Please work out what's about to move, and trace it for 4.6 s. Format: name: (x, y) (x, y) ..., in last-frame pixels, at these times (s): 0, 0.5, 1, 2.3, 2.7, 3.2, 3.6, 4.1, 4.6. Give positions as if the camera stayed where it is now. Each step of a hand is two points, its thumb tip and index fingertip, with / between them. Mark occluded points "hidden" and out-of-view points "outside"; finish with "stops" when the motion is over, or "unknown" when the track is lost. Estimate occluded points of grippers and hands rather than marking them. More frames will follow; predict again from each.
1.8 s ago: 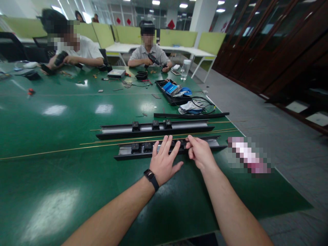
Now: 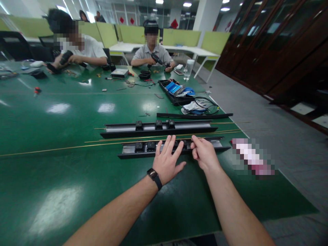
right hand: (192, 133)/(193, 141) (190, 134)/(191, 140) (189, 134)/(190, 142) (191, 134)/(192, 141) (188, 134)/(190, 142) (191, 134)/(192, 141) (190, 134)/(191, 142) (191, 134)/(192, 141) (201, 135)/(202, 139)

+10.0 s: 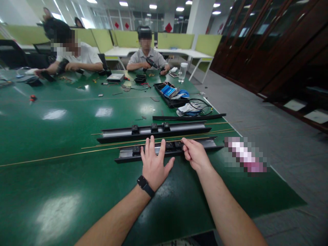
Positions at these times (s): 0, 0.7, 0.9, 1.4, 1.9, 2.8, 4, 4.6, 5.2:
left hand: (171, 157)/(165, 140) (170, 156)/(162, 139) (170, 157)/(163, 140) (172, 158)/(165, 141) (172, 158)/(168, 142) (169, 155)/(169, 143) (167, 150)/(168, 144) (168, 150)/(167, 143) (170, 148)/(172, 136)

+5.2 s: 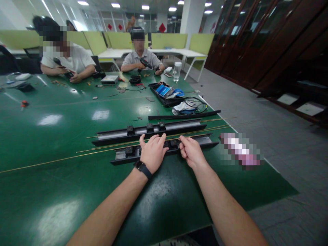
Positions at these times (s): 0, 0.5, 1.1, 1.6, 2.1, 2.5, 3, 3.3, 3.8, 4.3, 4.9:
left hand: (166, 147)/(167, 135) (166, 147)/(166, 140) (172, 146)/(173, 136) (177, 161)/(176, 148) (176, 165)/(172, 150) (177, 164)/(169, 146) (175, 164)/(166, 146) (174, 162)/(167, 143) unknown

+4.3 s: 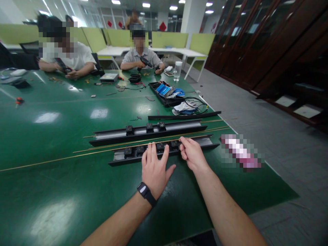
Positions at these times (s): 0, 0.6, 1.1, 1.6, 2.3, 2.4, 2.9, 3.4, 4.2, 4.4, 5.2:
left hand: (173, 164)/(167, 146) (170, 157)/(166, 140) (169, 156)/(166, 140) (167, 153)/(167, 143) (165, 152)/(166, 144) stops

